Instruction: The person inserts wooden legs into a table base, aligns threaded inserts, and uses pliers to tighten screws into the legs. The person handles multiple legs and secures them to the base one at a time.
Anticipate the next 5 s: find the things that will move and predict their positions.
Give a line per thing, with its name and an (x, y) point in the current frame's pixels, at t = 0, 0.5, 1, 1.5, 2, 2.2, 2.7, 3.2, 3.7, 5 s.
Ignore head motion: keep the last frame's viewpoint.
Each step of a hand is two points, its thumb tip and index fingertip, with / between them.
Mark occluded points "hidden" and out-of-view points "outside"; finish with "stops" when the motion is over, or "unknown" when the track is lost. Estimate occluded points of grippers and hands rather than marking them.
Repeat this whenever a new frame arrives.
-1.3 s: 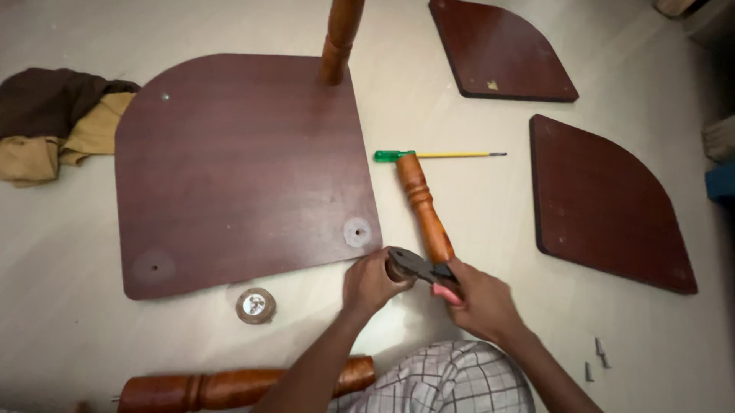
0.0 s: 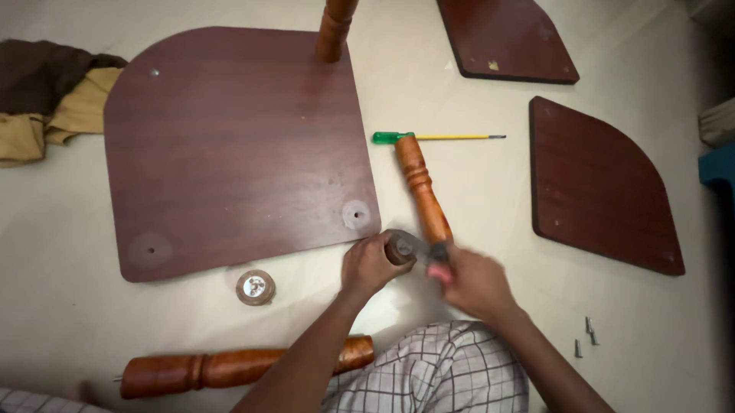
pliers with red and black handles: (434, 259) (439, 248) (507, 267) (486, 306) outside stops
turned wooden leg: (397, 250) (398, 252) (398, 253) (366, 336) outside outside outside outside outside outside
metal screw: (402, 247) (403, 249) (402, 249) (397, 293) (367, 361) (351, 398) outside outside outside outside
left hand: (410, 265)/(400, 240) (411, 264)/(398, 243) (410, 266)/(400, 245) (384, 336)/(395, 316) outside outside outside outside outside outside
right hand: (435, 266)/(445, 257) (442, 269)/(450, 262) (487, 287)/(497, 273) (481, 282)/(489, 265) outside outside outside outside outside outside

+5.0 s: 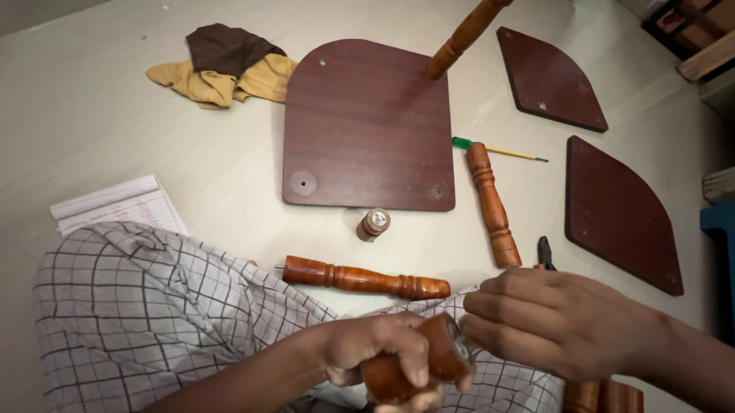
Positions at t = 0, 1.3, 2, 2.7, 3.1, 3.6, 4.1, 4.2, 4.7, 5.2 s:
turned wooden leg: (416, 360) (414, 357) (413, 349) (415, 309) (398, 353) (389, 269) (328, 255) (322, 257) (327, 215) (317, 264)
metal screw: (463, 338) (459, 332) (460, 322) (446, 298) (447, 320) (414, 253) (366, 212) (365, 213) (355, 195) (362, 227)
left hand: (415, 371)/(441, 390) (412, 364)/(443, 386) (420, 362)/(437, 373) (425, 347)/(419, 309) (391, 355)/(427, 382) (397, 301)/(394, 275) (313, 258)/(366, 267) (306, 260)/(365, 268) (338, 251)/(343, 226) (309, 269)/(366, 261)
right hand: (488, 347)/(464, 320) (482, 328)/(462, 315) (480, 326)/(469, 304) (459, 308)/(466, 311) (461, 326)/(444, 311) (414, 245)/(435, 268) (382, 218)/(369, 206) (386, 218)/(369, 210) (365, 183)/(381, 202) (380, 223)/(357, 214)

